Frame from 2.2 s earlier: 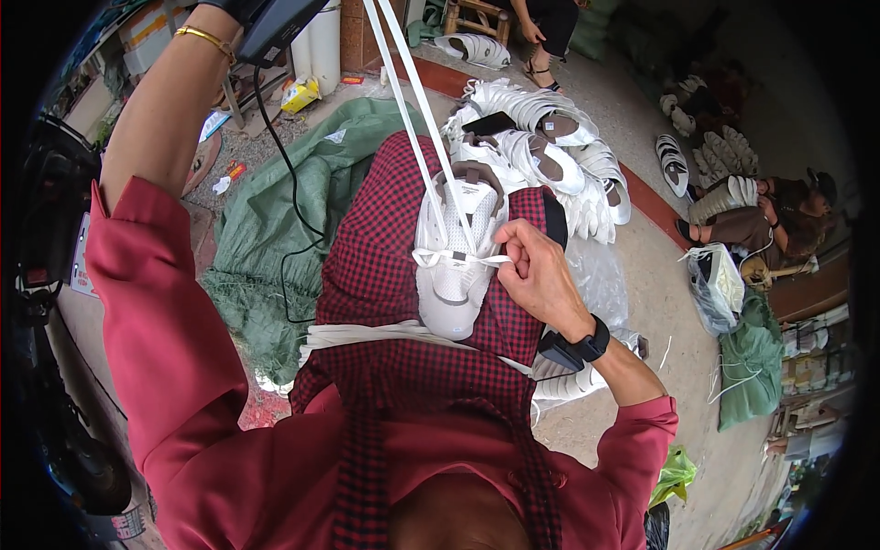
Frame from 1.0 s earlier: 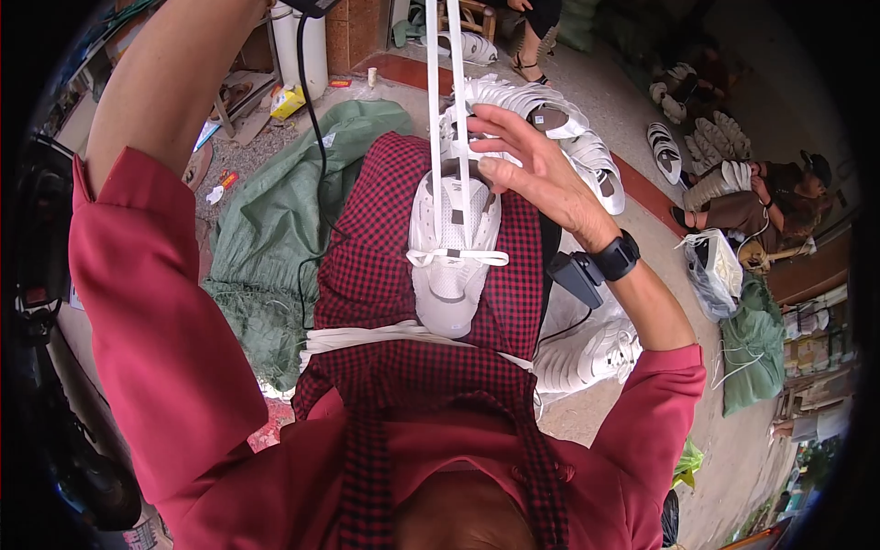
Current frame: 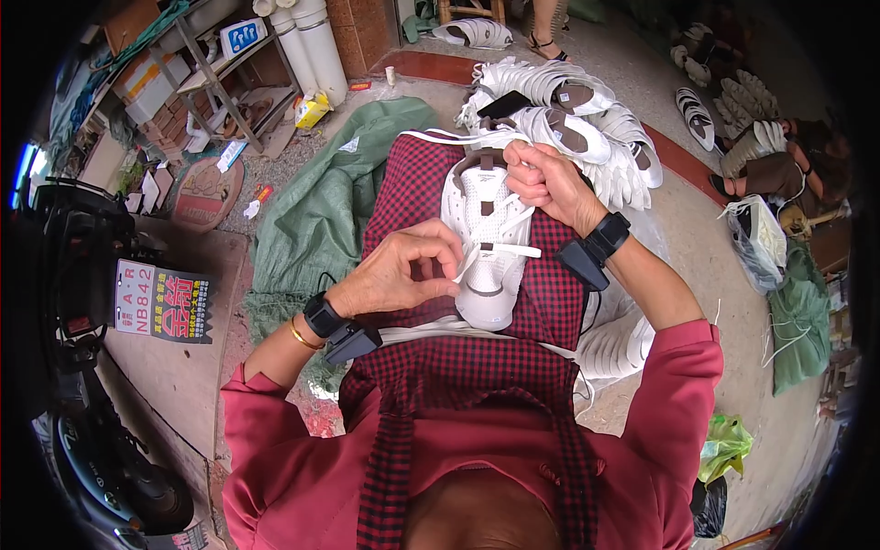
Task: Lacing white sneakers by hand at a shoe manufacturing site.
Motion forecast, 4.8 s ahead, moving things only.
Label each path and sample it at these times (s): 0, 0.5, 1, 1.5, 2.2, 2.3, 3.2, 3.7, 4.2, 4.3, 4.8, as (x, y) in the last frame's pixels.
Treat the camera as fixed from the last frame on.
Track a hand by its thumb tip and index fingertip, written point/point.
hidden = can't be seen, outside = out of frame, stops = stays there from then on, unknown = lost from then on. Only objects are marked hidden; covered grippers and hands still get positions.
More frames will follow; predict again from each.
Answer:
flat white shoelace: (492, 242) (487, 243) (497, 170) (511, 172) (483, 197) (489, 210) (460, 128) (489, 228) (486, 231) (484, 231) (488, 238)
left hand: (456, 291)/(448, 277) (430, 268)/(429, 245) (462, 315)/(487, 287) (457, 217)/(461, 211) (425, 204)/(430, 196) (417, 217)/(420, 211) (291, 206)/(318, 223) (315, 199)/(313, 198) (430, 232)/(436, 221) (407, 230)/(416, 217) (160, 223)/(162, 209)
right hand: (513, 144)/(516, 165) (506, 145)/(510, 173) (454, 19)/(460, 37) (497, 27)/(478, 72) (596, 25)/(526, 143) outside/(579, 117) (735, 30)/(737, 65) (629, 197)/(627, 189) (541, 233)/(538, 224) (552, 229)/(552, 222) (749, 236)/(751, 233)

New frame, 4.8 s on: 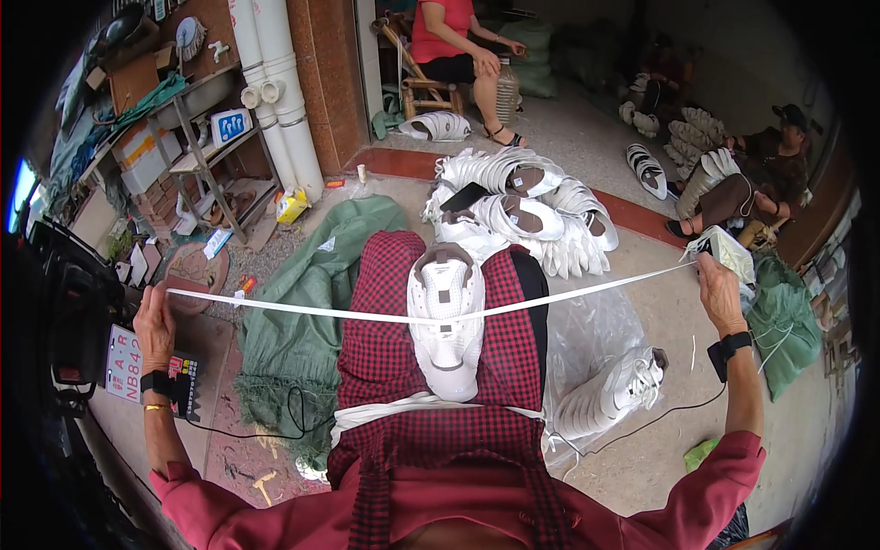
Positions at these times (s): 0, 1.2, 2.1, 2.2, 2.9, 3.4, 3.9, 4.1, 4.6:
flat white shoelace: (444, 320) (448, 320) (448, 319) (449, 319) (448, 323) (449, 329) (452, 323) (452, 327) (465, 327)
left hand: (160, 296)/(163, 284) (416, 309)/(417, 307) (413, 322)/(412, 317) (412, 321)/(411, 317) (415, 320)/(423, 308) (421, 313)/(417, 310) (448, 283)/(447, 289) (450, 279)/(456, 281) (459, 305)/(455, 301)
right hand: (701, 268)/(702, 264) (476, 312)/(478, 308) (470, 316)/(471, 305) (470, 316)/(471, 305) (483, 315)/(475, 303) (462, 307)/(473, 312) (464, 256)/(456, 272) (474, 263)/(461, 278) (453, 292)/(444, 285)

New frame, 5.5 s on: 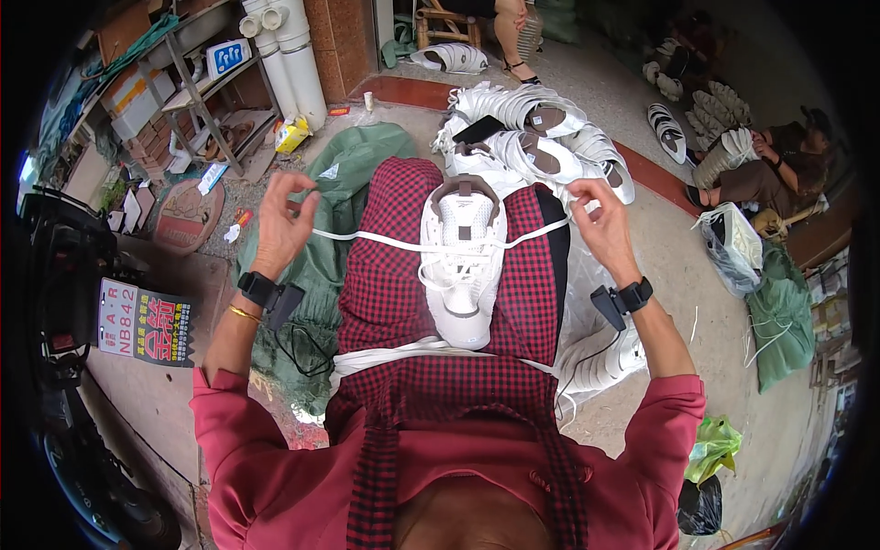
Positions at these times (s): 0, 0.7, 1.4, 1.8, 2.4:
left hand: (316, 200)/(311, 185) (428, 253)/(416, 243) (390, 230)/(382, 214) (433, 277)/(413, 270) (449, 239)/(434, 214)
right hand: (574, 210)/(570, 197) (484, 253)/(502, 251) (485, 236)/(487, 230) (495, 233)/(514, 244) (567, 236)/(567, 228)

